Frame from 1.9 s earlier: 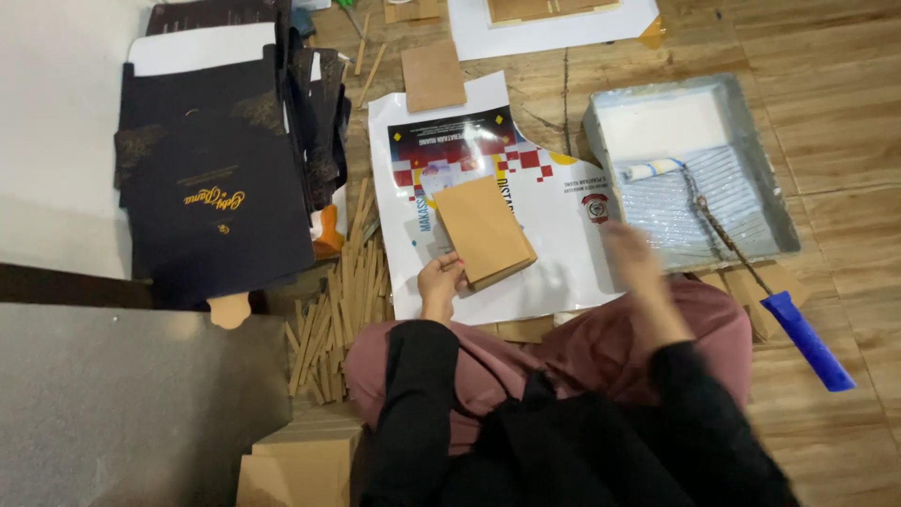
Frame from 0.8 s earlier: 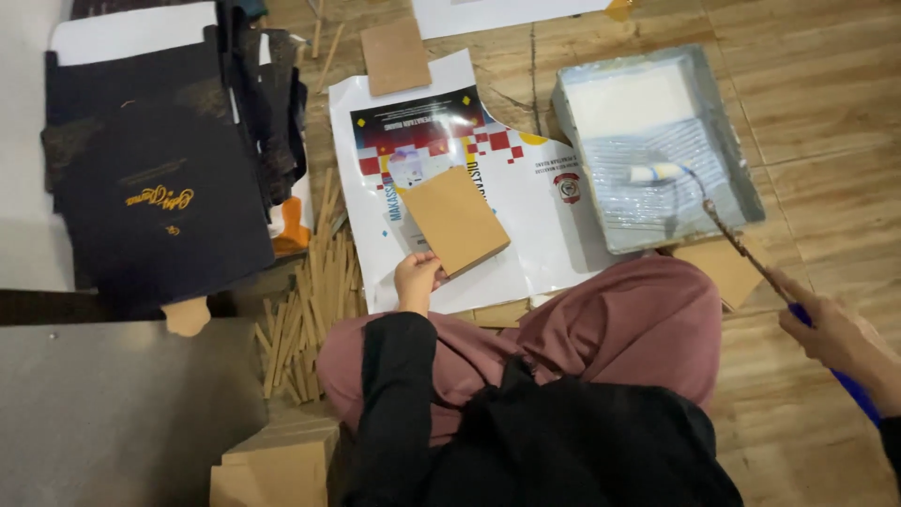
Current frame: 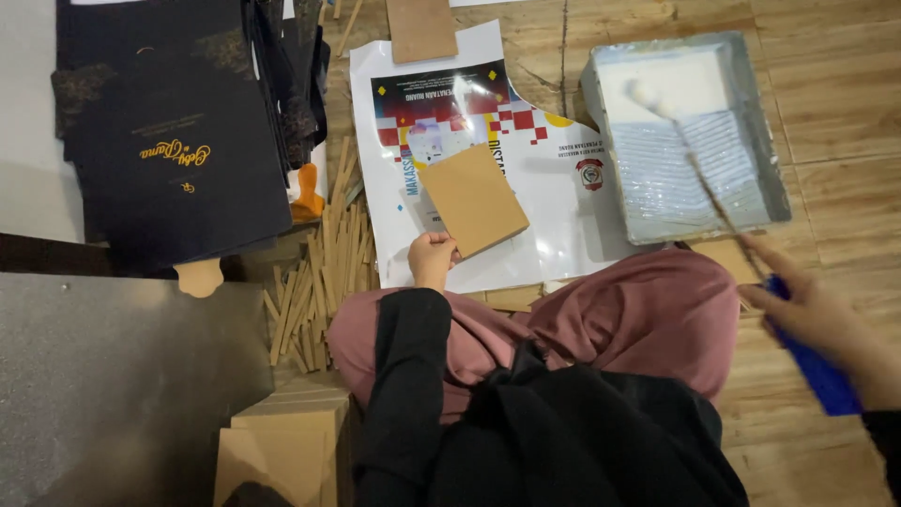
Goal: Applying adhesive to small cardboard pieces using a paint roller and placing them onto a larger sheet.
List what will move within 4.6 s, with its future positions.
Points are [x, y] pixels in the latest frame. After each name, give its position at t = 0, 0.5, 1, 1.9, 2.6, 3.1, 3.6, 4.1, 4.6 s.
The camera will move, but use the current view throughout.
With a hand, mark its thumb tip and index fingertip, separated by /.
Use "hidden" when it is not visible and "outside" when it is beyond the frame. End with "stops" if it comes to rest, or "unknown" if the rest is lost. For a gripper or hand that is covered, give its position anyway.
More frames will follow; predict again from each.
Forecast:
paint roller with blue handle: [735, 237] [579, 283] [544, 247] [593, 296] [524, 237] [592, 307] [574, 286] [595, 284] [615, 323]
left hand: [451, 242]/[449, 239] [451, 248]/[450, 247] [450, 253]/[449, 248] [455, 248]/[455, 248] [450, 246]/[452, 246] [393, 237]/[403, 241] [384, 228]/[388, 231] [420, 232]/[431, 232] [429, 227]/[446, 231]
right hand: [743, 295]/[744, 233] [622, 354]/[605, 299] [576, 303]/[558, 258] [647, 376]/[622, 318] [567, 299]/[543, 246] [662, 385]/[627, 321] [624, 351]/[600, 306] [647, 360]/[623, 303] [675, 409]/[651, 348]

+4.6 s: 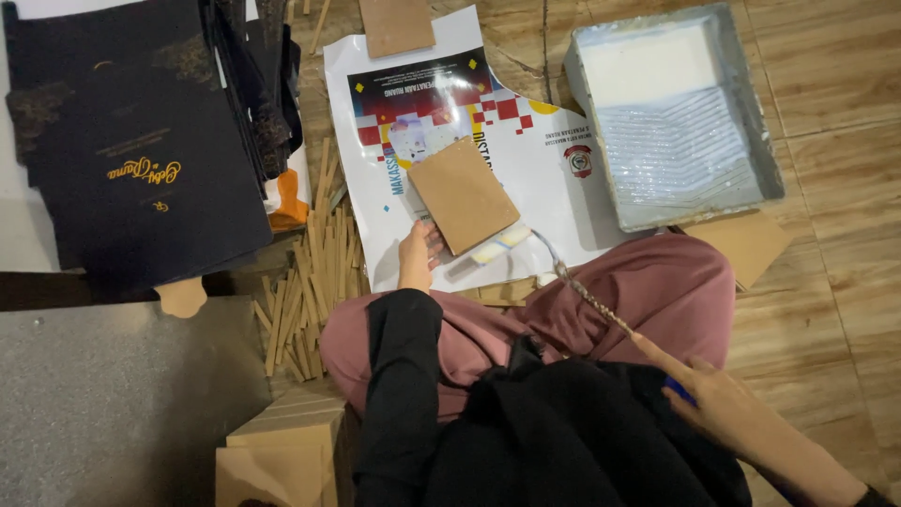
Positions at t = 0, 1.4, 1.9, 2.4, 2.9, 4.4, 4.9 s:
paint roller with blue handle: [608, 314] [729, 222] stops
small brown cardboard piece: [463, 196] [463, 196] [462, 196] [467, 199] [481, 206] outside [473, 40]
left hand: [417, 223]/[435, 226] [417, 223]/[430, 224] [426, 222]/[430, 224] [442, 232]/[435, 225] [448, 232]/[445, 224] [396, 190]/[408, 185] [393, 188]/[408, 182]
right hand: [670, 397]/[644, 337] [741, 227]/[750, 200] [529, 223]/[517, 213] [533, 227]/[522, 219] [541, 235]/[535, 227] [533, 55]/[531, 50] [530, 99]/[527, 98]

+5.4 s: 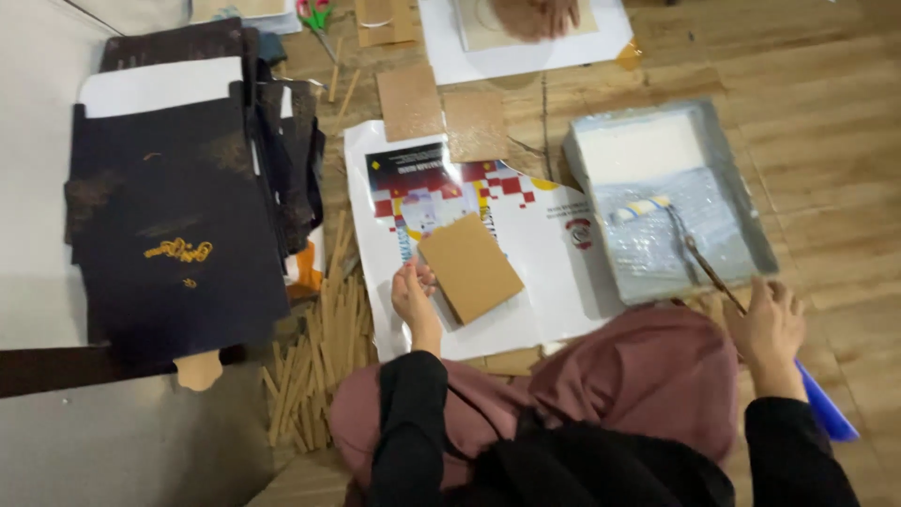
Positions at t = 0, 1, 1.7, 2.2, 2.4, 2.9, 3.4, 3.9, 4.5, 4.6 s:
paint roller with blue handle: [725, 289] [596, 326] [544, 303] [559, 314] [534, 281] [626, 378] [528, 291] [571, 335] [570, 343] [591, 365]
left hand: [409, 267]/[414, 260] [460, 314]/[457, 314] [464, 316]/[462, 323] [467, 315]/[444, 299] [465, 312]/[445, 297] [467, 314]/[448, 297] [466, 315]/[452, 311] [463, 317]/[454, 320] [390, 293]/[397, 289] [384, 292]/[389, 285]
right hand: [727, 302]/[756, 276] [632, 396]/[612, 339] [576, 360]/[555, 313] [595, 369]/[576, 318] [571, 333]/[545, 281] [686, 453]/[642, 386] [572, 342]/[539, 294] [626, 394]/[585, 342] [624, 406]/[590, 352] [648, 429]/[614, 372]

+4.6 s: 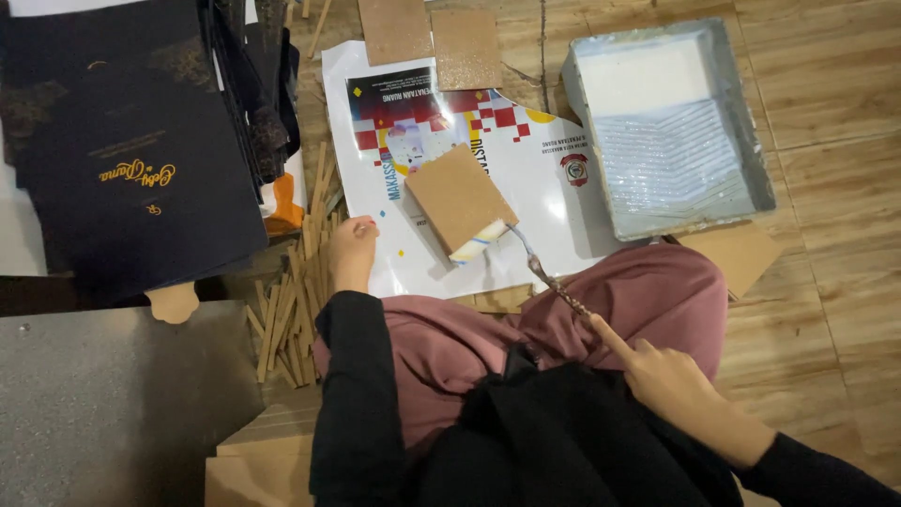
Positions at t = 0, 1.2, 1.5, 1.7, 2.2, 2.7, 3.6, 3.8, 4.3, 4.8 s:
paint roller with blue handle: [580, 308] [570, 253] [545, 219] [589, 280] [754, 235] [722, 232] stops
small brown cardboard piece: [460, 200] [460, 200] [460, 200] [460, 200] [460, 200] [460, 200] [457, 202] [459, 204] [468, 201] [378, 97]
left hand: [368, 232]/[374, 226] [438, 249]/[434, 252] [436, 247]/[432, 250] [434, 242]/[429, 245] [432, 235]/[424, 223] [416, 220]/[420, 220] [422, 219]/[422, 224] [427, 228]/[426, 227] [423, 216]/[426, 216] [334, 205]/[339, 199]
right hand: [632, 371]/[603, 316] [610, 310]/[583, 259] [584, 272]/[558, 224] [634, 345]/[610, 294] [784, 293]/[792, 237] [699, 221]/[702, 200] [510, 207]/[503, 206] [516, 220]/[511, 211] [520, 236]/[516, 227] [440, 137]/[439, 127]

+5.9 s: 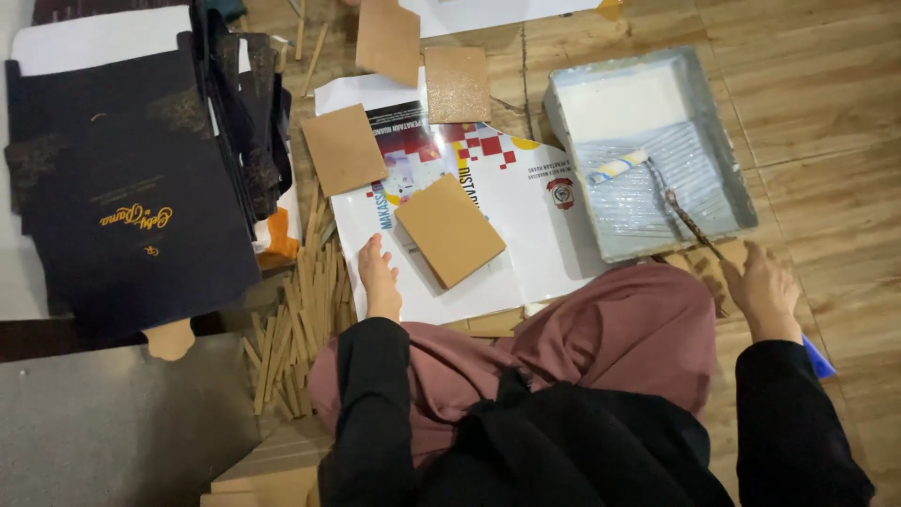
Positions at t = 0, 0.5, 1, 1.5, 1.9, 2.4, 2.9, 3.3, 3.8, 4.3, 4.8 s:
paint roller with blue handle: [712, 248] [712, 248] [702, 238] [702, 241] [704, 244] [713, 232] [705, 231] [734, 245] [578, 294] [512, 256] [549, 284]
small brown cardboard piece: [343, 149] [343, 149] [351, 141] [339, 43] [339, 43] [339, 43] [339, 43] [339, 43] hidden hidden hidden
left hand: [374, 242]/[379, 234] [371, 232]/[374, 233] [340, 167]/[349, 172] [341, 162]/[363, 160] [385, 267]/[399, 257] [393, 262]/[408, 252] [406, 259]/[416, 254] [430, 275]/[431, 277] [443, 293]/[435, 305] stops
right hand: [725, 266]/[750, 244] [557, 222]/[553, 214] [698, 278]/[701, 263] [698, 270]/[701, 254] [721, 281]/[756, 260] [742, 271]/[742, 253] [734, 270]/[715, 227] [766, 307]/[758, 261] [629, 343]/[601, 300] [560, 297]/[521, 259] [593, 343]/[561, 292]

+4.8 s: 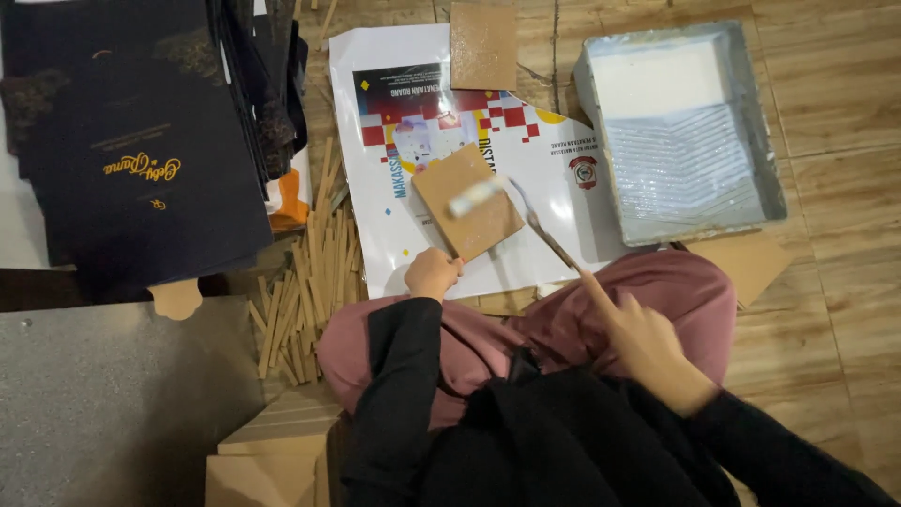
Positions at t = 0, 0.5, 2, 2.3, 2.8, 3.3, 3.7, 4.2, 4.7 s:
paint roller with blue handle: [573, 265] [608, 304] [543, 259] [571, 289] [617, 287] [741, 242] [736, 234] stops
small brown cardboard piece: [467, 201] [467, 201] [467, 201] [467, 201] [467, 201] [467, 201] [468, 202] [467, 191] [413, 50]
left hand: [457, 266]/[455, 280] [459, 263]/[457, 279] [378, 193]/[400, 195] [363, 193]/[399, 191] [362, 196]/[399, 193] [419, 218]/[440, 224] [418, 209]/[439, 219] [413, 198]/[431, 205] [355, 177]/[371, 169]
right hand: [615, 329]/[587, 274] [656, 369]/[632, 312] [590, 311]/[565, 262] [634, 341]/[594, 294] [686, 390]/[665, 317] [744, 273]/[771, 247] [525, 217]/[520, 212] [524, 214]/[519, 205] [473, 94]/[472, 91]

